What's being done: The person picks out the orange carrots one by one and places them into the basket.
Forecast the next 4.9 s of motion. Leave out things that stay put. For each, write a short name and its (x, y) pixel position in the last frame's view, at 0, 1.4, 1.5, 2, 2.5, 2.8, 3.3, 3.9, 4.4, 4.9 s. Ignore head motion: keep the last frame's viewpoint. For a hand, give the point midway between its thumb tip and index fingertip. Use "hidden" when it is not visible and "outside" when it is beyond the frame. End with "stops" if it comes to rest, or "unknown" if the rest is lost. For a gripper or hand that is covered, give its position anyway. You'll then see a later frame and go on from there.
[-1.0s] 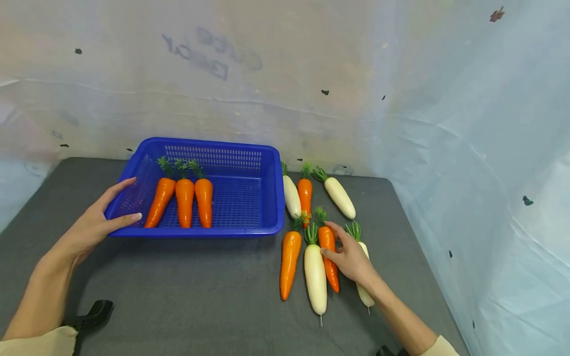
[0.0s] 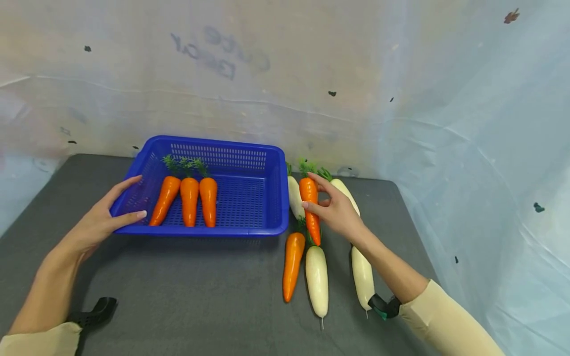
orange carrot: (311, 208) (245, 189) (240, 190) (230, 196) (226, 199) stops
right hand: (301, 189) (234, 175) (231, 177) (220, 183) (216, 188) (214, 188) (219, 182) (240, 163) (272, 166) (292, 171)

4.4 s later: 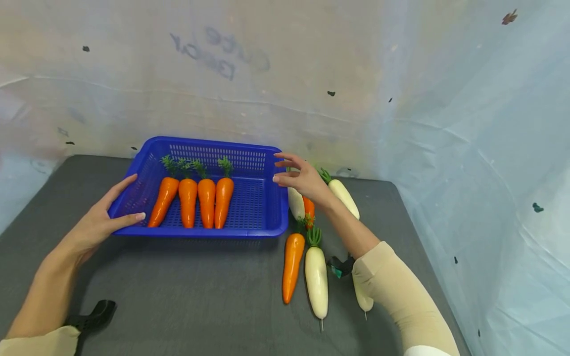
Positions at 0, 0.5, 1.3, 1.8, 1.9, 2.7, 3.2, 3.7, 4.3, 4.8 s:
orange carrot: (309, 208) (309, 208) (309, 208) (309, 208) (309, 208) (309, 196) (315, 195) (318, 187) (306, 177) (283, 176)
right hand: (271, 166) (291, 171) (309, 186) (307, 191) (307, 191) (302, 188) (307, 185) (311, 175) (298, 166) (274, 163)

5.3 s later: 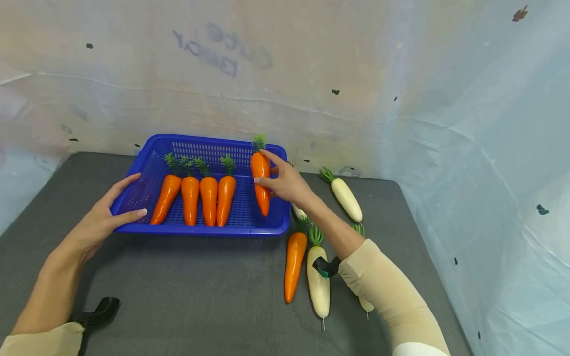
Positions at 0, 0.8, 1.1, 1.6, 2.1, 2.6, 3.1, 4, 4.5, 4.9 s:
orange carrot: (262, 181) (244, 189) (242, 192) (241, 198) stops
right hand: (253, 165) (236, 176) (234, 181) (233, 186) (234, 182) (241, 172) (255, 177) (287, 203) (293, 232) (288, 246)

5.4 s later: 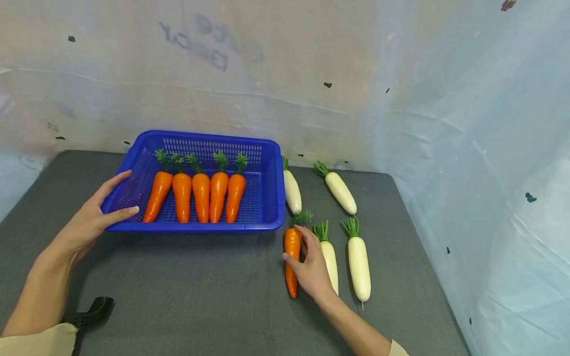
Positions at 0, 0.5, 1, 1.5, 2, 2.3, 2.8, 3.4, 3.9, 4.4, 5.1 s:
light orange carrot: (292, 259) (291, 260) (293, 255) (303, 235) (291, 206) (281, 197) (262, 185) (246, 181) (246, 190) (250, 198) (258, 197)
right hand: (286, 241) (284, 242) (286, 235) (295, 215) (281, 187) (270, 177) (253, 166) (238, 164) (239, 172) (240, 174) (263, 154)

